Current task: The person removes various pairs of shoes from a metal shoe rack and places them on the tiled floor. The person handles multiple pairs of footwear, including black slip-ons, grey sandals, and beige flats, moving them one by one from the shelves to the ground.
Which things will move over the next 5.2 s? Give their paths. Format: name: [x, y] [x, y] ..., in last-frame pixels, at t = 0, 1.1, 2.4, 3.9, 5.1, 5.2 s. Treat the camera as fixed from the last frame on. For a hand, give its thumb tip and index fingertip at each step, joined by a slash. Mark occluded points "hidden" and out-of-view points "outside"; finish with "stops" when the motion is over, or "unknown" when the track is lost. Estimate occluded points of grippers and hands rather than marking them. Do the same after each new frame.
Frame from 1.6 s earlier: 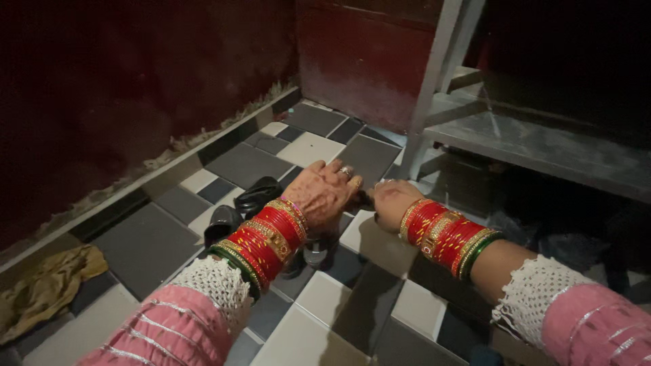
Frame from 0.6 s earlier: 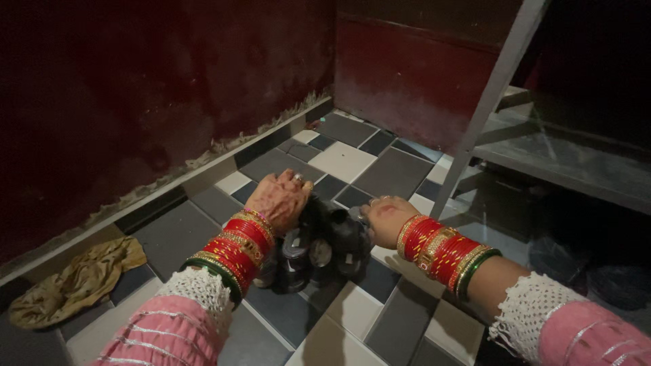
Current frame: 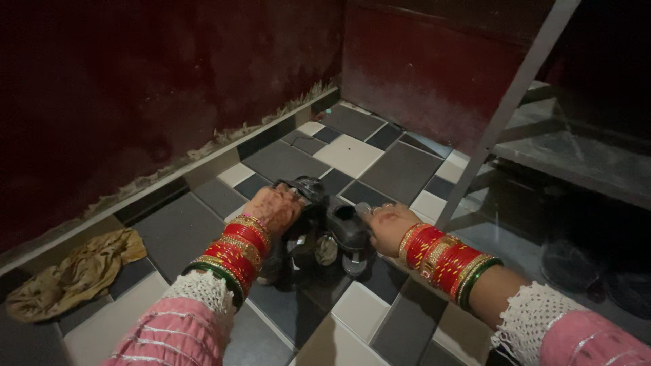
left hand: [292, 211]/[299, 201] [300, 221]/[309, 206] [396, 243]/[404, 234] [491, 272]/[510, 253] [476, 273]/[494, 255] [471, 271]/[490, 254]
right hand: [374, 238]/[366, 214] [376, 244]/[363, 215] [468, 262]/[466, 253] [574, 269]/[567, 242] [586, 269]/[586, 257] [590, 261]/[594, 256]

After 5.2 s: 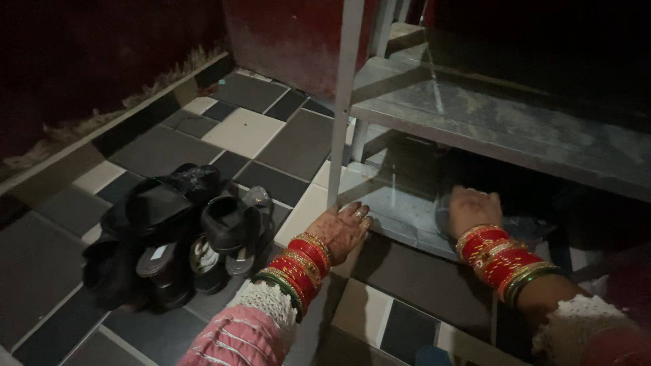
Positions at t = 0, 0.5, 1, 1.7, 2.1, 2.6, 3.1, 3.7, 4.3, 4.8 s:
grey lace-up sneaker: [455, 208] [455, 213] [436, 220] [381, 252] [314, 260] [159, 269] outside outside outside outside
left hand: [346, 241]/[365, 219] [332, 232]/[355, 208] [319, 226]/[345, 198] [292, 224]/[322, 193] [231, 256]/[275, 182] [182, 201]/[197, 176] [84, 231]/[111, 176] [70, 239]/[85, 183] [47, 262]/[71, 193] [59, 259]/[85, 200]
right hand: [460, 209]/[463, 203] [458, 205]/[457, 193] [434, 202]/[427, 169] [378, 210]/[375, 182] [335, 209]/[334, 186] [248, 207]/[248, 170] [144, 199]/[132, 175] [105, 219]/[67, 199] [115, 218]/[102, 197] [121, 219]/[116, 189]

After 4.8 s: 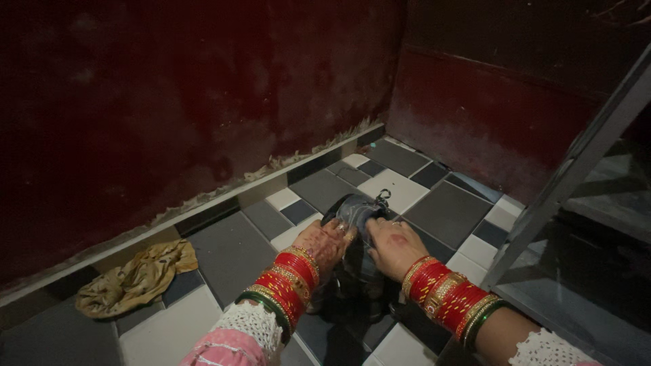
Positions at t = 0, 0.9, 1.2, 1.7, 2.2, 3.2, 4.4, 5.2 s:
grey lace-up sneaker: [360, 232] [368, 235] [369, 234] [368, 235] [371, 235] [379, 241] stops
left hand: [327, 270]/[348, 232] [351, 279]/[362, 244] [351, 272]/[377, 234] [364, 271]/[382, 242] [370, 272]/[382, 253] [345, 295]/[380, 253] [410, 274]/[432, 249] [440, 297]/[442, 288]
right hand: [370, 253]/[371, 230] [382, 254]/[384, 228] [387, 259]/[387, 239] [393, 278]/[392, 248] [390, 287]/[397, 270] [410, 282]/[416, 264] [474, 301]/[460, 272] [539, 320]/[543, 307]

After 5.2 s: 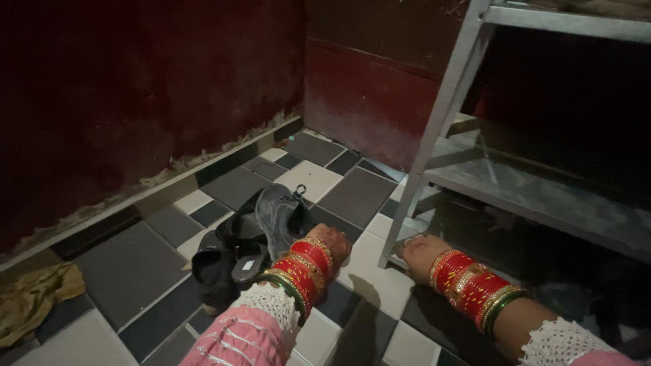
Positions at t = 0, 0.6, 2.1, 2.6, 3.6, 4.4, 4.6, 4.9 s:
grey lace-up sneaker: [563, 300] [563, 300] [563, 300] [563, 300] [562, 293] [546, 295] stops
left hand: [328, 268]/[332, 259] [367, 272]/[370, 265] [431, 287]/[449, 254] [442, 291]/[442, 256] [440, 287]/[435, 259] stops
right hand: [411, 272]/[415, 261] [468, 290]/[462, 275] [543, 316]/[545, 279] [548, 318]/[551, 290] [565, 310]/[570, 301] [551, 304]/[558, 305] [548, 305]/[557, 308] [561, 297]/[570, 296]

